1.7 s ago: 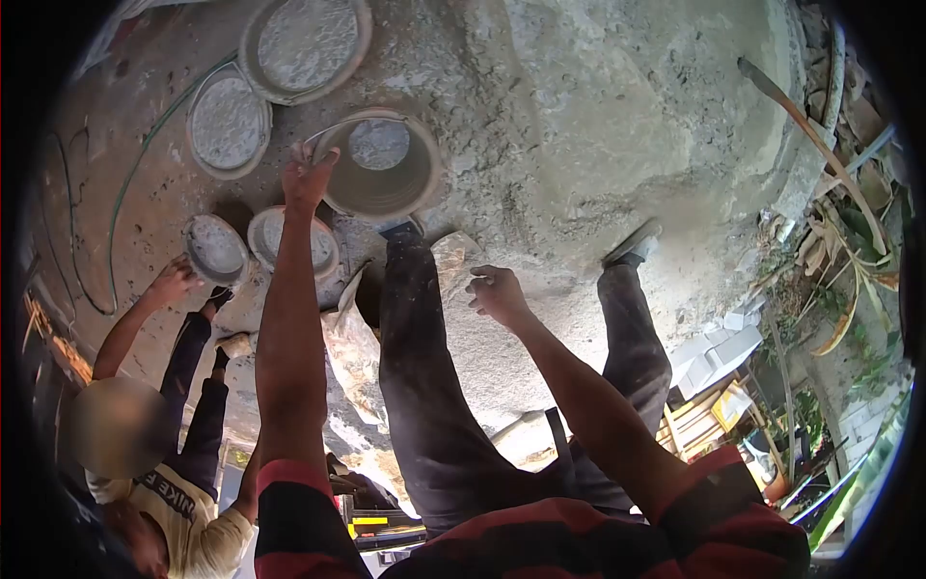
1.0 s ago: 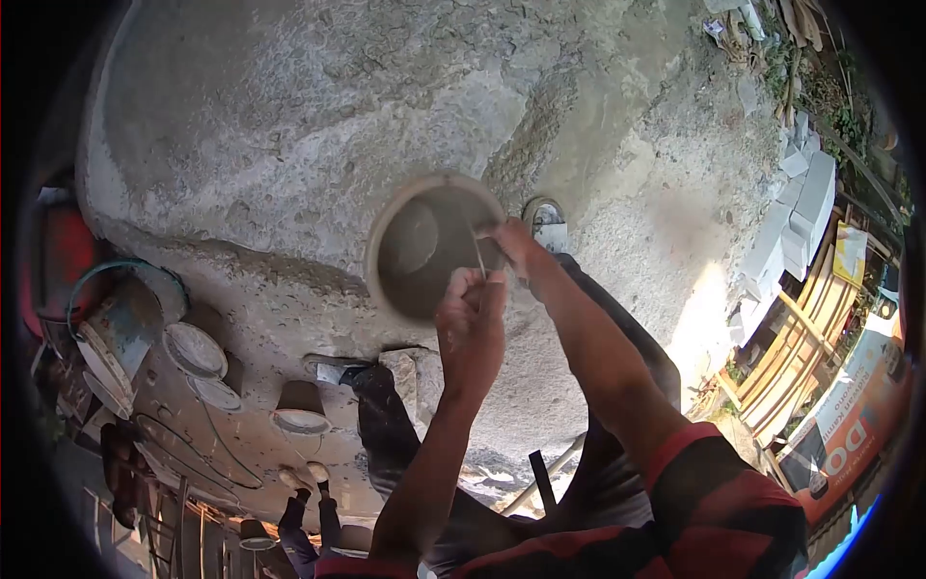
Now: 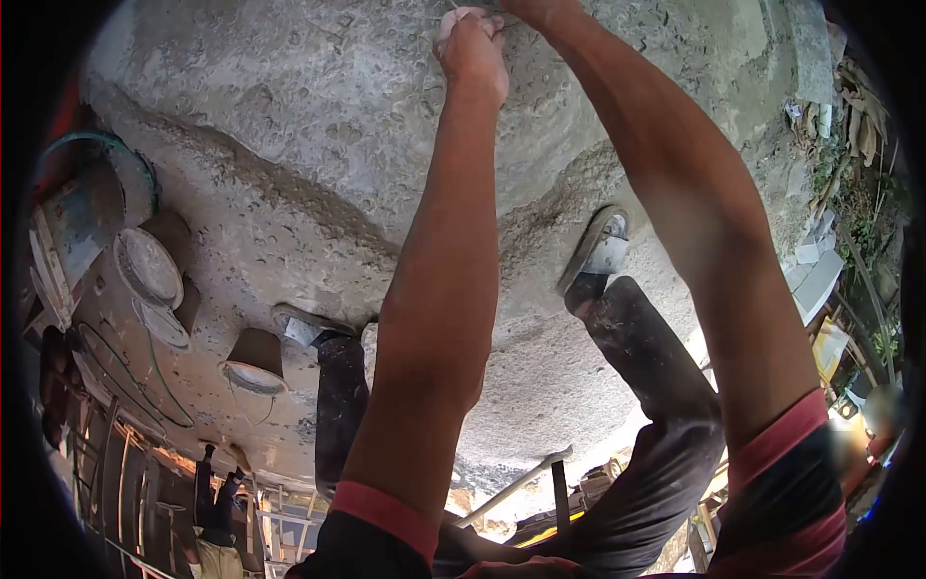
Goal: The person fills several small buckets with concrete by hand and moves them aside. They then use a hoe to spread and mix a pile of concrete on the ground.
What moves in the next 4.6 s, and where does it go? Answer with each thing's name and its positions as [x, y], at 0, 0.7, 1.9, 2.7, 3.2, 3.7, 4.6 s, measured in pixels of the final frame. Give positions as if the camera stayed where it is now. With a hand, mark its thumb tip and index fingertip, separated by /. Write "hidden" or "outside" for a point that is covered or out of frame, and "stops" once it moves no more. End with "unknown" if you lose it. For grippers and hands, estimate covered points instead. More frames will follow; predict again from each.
small cement-coated bucket with wire handle: hidden [586, 87] [363, 169] [211, 405] [202, 418] [215, 389] [215, 389]

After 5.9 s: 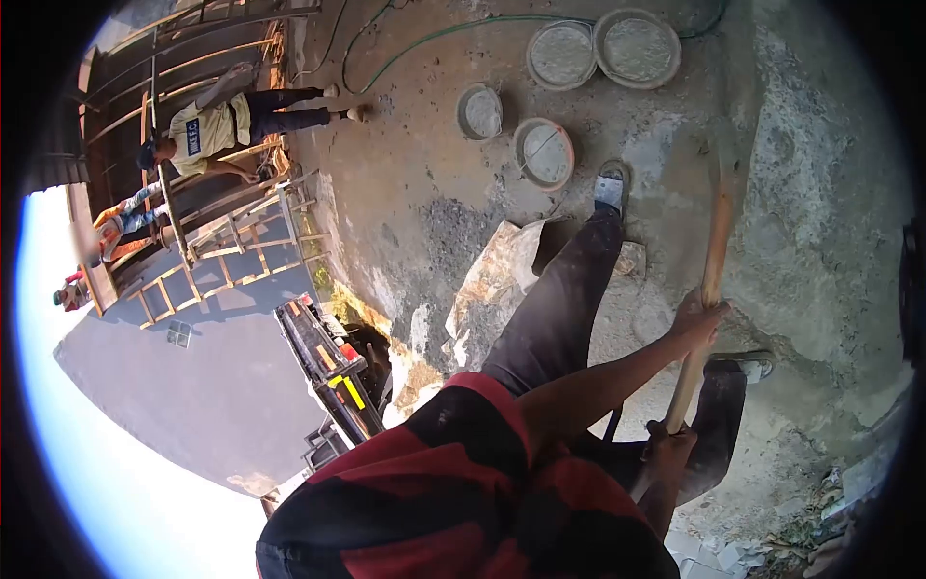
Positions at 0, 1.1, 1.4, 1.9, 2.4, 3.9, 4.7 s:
hoe with wooden handle: [710, 282] [724, 259] [780, 327] [724, 206] [802, 338] [835, 300] [826, 253]
left hand: [732, 302]/[718, 304] [724, 246]/[721, 244] [780, 338]/[774, 333] [720, 214]/[718, 216] [795, 353]/[790, 352] [816, 327]/[811, 321] [813, 283]/[806, 273]
right hand: [654, 425]/[659, 431] [716, 366]/[721, 368] [728, 504]/[739, 497] [724, 334]/[728, 336] [732, 499]/[743, 487] [734, 444]/[741, 430] [743, 361]/[745, 358]

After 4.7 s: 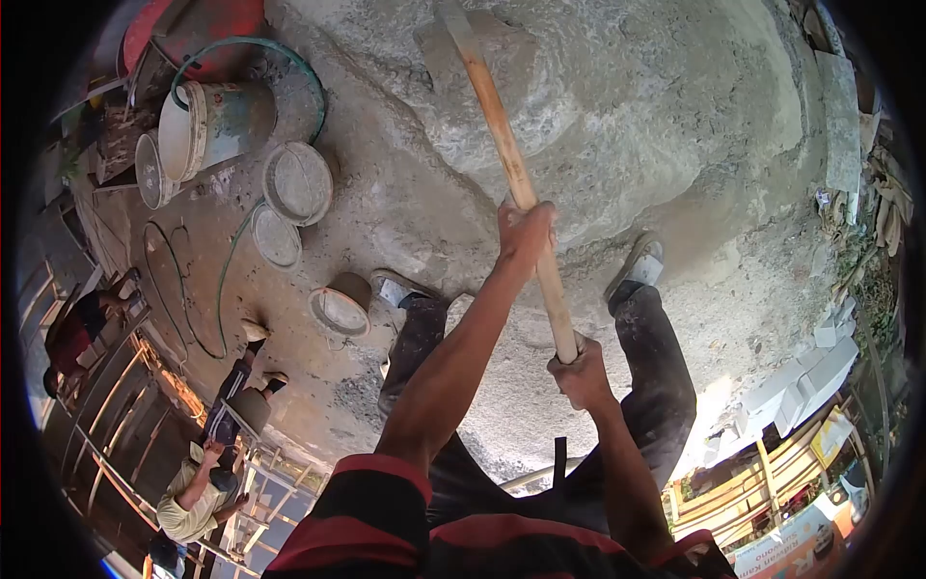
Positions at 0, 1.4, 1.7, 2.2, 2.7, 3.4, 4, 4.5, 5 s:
hoe with wooden handle: [515, 171] [501, 190] [441, 133] [633, 245] [595, 283] [620, 214] [417, 96] [536, 133] [484, 132]
left hand: [549, 201]/[537, 199] [538, 220]/[528, 218] [457, 127]/[455, 132] [632, 236]/[609, 224] [601, 307]/[594, 300] [622, 243]/[614, 237] [425, 75]/[418, 79] [538, 128]/[527, 129] [507, 134]/[502, 136]
right hand: [552, 352]/[553, 346] [543, 365]/[539, 352] [485, 286]/[493, 275] [637, 418]/[646, 419] [571, 455]/[574, 449] [573, 388]/[576, 383] [423, 185]/[429, 187] [564, 277]/[568, 273] [520, 298]/[524, 287]

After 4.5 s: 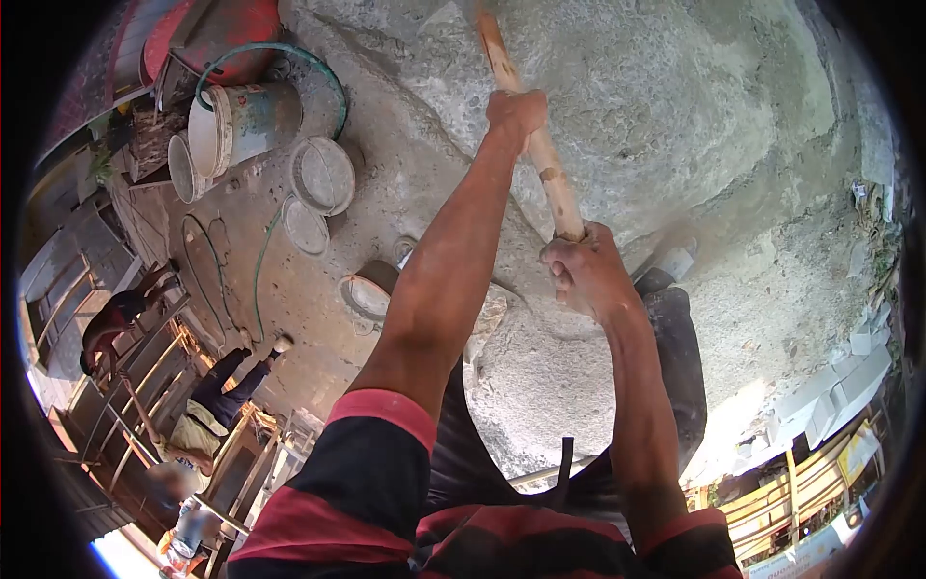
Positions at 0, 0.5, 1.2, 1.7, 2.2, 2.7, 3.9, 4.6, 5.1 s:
hoe with wooden handle: [522, 113] [467, 116] [561, 229] [624, 251] [699, 283] [817, 426] [668, 401] [717, 355] [753, 377]
left hand: [539, 110]/[530, 112] [499, 117]/[497, 119] [579, 276]/[570, 272] [609, 302]/[601, 300] [674, 324]/[668, 315] [625, 348]/[621, 343] [379, 364]/[367, 374] [377, 355]/[384, 358] [499, 329]/[503, 329]
right hand: [553, 260]/[559, 256] [513, 282]/[518, 271] [543, 410]/[548, 405] [547, 421]/[551, 415] [581, 418]/[584, 413] [742, 508]/[742, 512] [596, 383]/[637, 370] [716, 401]/[748, 383] [727, 461]/[726, 466]

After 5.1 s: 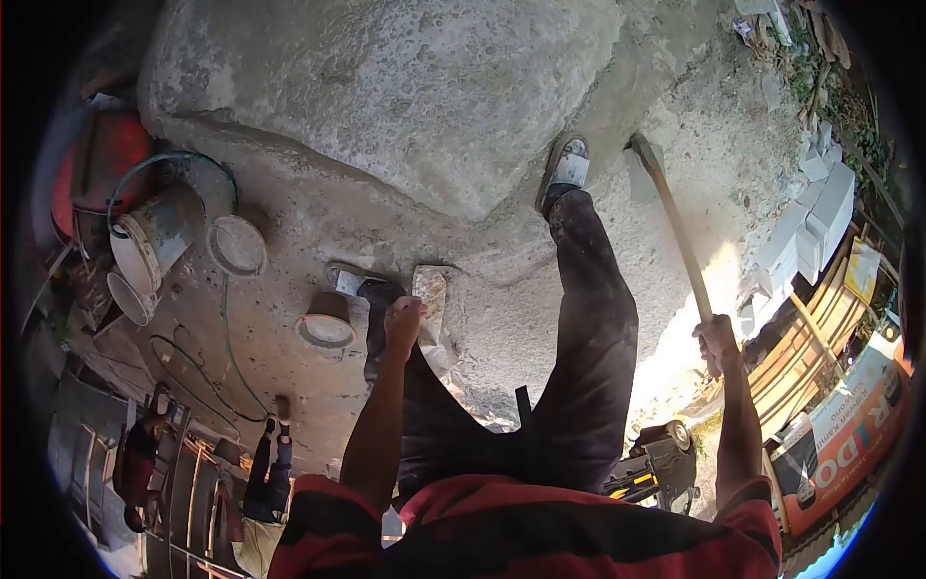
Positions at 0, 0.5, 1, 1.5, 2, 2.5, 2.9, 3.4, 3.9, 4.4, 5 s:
hoe with wooden handle: [680, 239] [534, 197] [371, 272] [224, 408] [221, 485] [244, 479] [277, 430] [264, 449] [289, 267] [238, 314] [285, 381]
left hand: [418, 302]/[423, 301] [567, 206]/[543, 203] [438, 213]/[433, 217] [265, 316]/[286, 305] [229, 389]/[237, 386] [267, 417]/[270, 419] [299, 392]/[300, 392] [273, 393]/[281, 388] [315, 415]/[320, 405] [384, 463]/[387, 461] [440, 485]/[444, 479]
right hand: [699, 329]/[702, 335] [593, 356]/[598, 357] [462, 354]/[475, 343] [269, 494]/[282, 475] [253, 557]/[245, 544] [256, 510]/[249, 493] [287, 422]/[279, 403] [403, 510]/[397, 496] [426, 321]/[439, 297] [279, 350]/[292, 336] [331, 384]/[350, 360]

